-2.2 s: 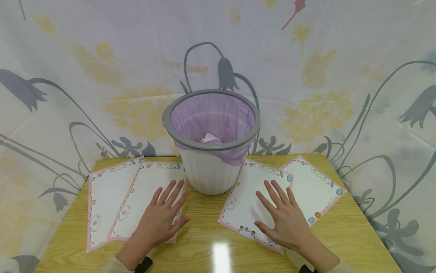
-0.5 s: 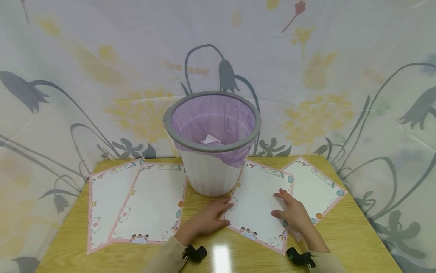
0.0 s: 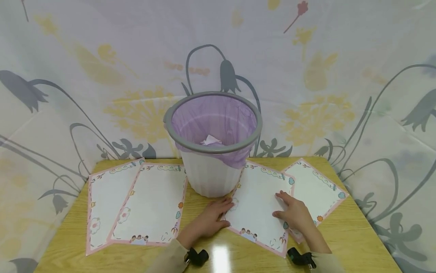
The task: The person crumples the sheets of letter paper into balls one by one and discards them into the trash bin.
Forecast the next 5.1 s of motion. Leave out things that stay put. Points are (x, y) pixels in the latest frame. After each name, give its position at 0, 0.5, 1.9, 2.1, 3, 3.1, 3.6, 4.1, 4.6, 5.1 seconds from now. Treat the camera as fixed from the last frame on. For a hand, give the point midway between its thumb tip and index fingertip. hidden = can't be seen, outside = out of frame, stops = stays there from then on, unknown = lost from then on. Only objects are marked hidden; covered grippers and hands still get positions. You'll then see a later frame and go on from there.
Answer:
pink-bordered letter paper: (260, 206) (260, 207) (264, 198) (260, 198) (258, 192) (257, 192) (253, 187) (255, 188) (259, 187) (254, 194)
left hand: (234, 212) (236, 213) (237, 199) (236, 196) (245, 198) (246, 198) (250, 196) (252, 198) (253, 198) (253, 205)
right hand: (276, 202) (276, 201) (280, 190) (276, 192) (267, 194) (265, 194) (261, 189) (259, 190) (268, 186) (260, 197)

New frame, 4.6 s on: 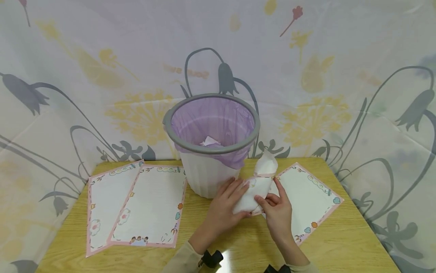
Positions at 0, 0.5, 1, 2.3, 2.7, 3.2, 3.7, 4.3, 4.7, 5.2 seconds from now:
pink-bordered letter paper: (258, 187) (253, 194) (255, 199) (252, 196) (250, 198) (252, 200) (252, 202) (253, 207) stops
left hand: (251, 198) (252, 205) (253, 204) (249, 201) (250, 205) (251, 212) (249, 211) (252, 209) (250, 207) (249, 204)
right hand: (266, 186) (259, 197) (256, 203) (259, 194) (256, 194) (255, 197) (254, 203) (257, 208) (255, 206) (253, 202)

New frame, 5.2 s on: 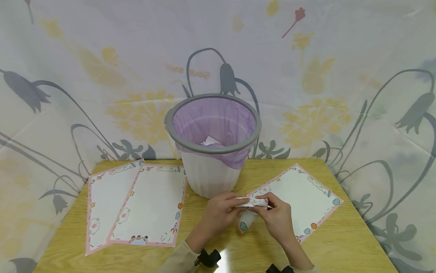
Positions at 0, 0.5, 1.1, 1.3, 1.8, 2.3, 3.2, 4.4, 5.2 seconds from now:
pink-bordered letter paper: (251, 206) (247, 204) (248, 205) (249, 206) (250, 203) (250, 200) (255, 200) (250, 196) (252, 204)
left hand: (249, 204) (244, 199) (246, 202) (248, 203) (247, 201) (248, 199) (251, 202) (244, 192) (248, 209)
right hand: (253, 202) (255, 199) (252, 200) (252, 200) (251, 199) (247, 199) (251, 193) (257, 199) (252, 209)

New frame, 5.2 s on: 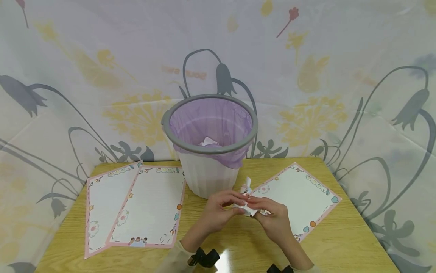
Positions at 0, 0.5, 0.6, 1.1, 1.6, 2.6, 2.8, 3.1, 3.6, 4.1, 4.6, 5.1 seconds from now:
left hand: (247, 208) (244, 209) (244, 212) (245, 213) (245, 208) (245, 195) (244, 195) (246, 198) (245, 203) (245, 202) (240, 194) (244, 195)
right hand: (250, 208) (252, 196) (252, 195) (254, 199) (254, 193) (249, 200) (249, 198) (251, 197) (249, 199) (250, 196) (252, 197) (252, 205)

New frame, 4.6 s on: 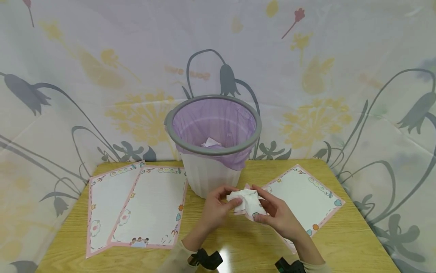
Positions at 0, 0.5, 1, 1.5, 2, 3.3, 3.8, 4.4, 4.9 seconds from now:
pink-bordered letter paper: (248, 203) (248, 204) (249, 203) (248, 204) (248, 205) (242, 198) (245, 198) (244, 198) (256, 194)
left hand: (243, 196) (246, 197) (247, 205) (247, 207) (245, 208) (244, 195) (242, 194) (230, 194) (204, 177)
right hand: (254, 199) (255, 207) (255, 203) (251, 201) (249, 204) (244, 200) (246, 199) (247, 199) (259, 194)

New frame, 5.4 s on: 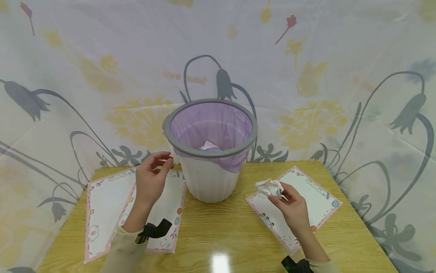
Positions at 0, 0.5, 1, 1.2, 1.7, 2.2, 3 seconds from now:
pink-bordered letter paper: (270, 189) (277, 186) (280, 186) (282, 184) (291, 168) (287, 143) (261, 112)
left hand: (175, 157) (172, 138) (178, 130) stops
right hand: (272, 189) (279, 188) (282, 188) (284, 186) (293, 169) (292, 144) (266, 111)

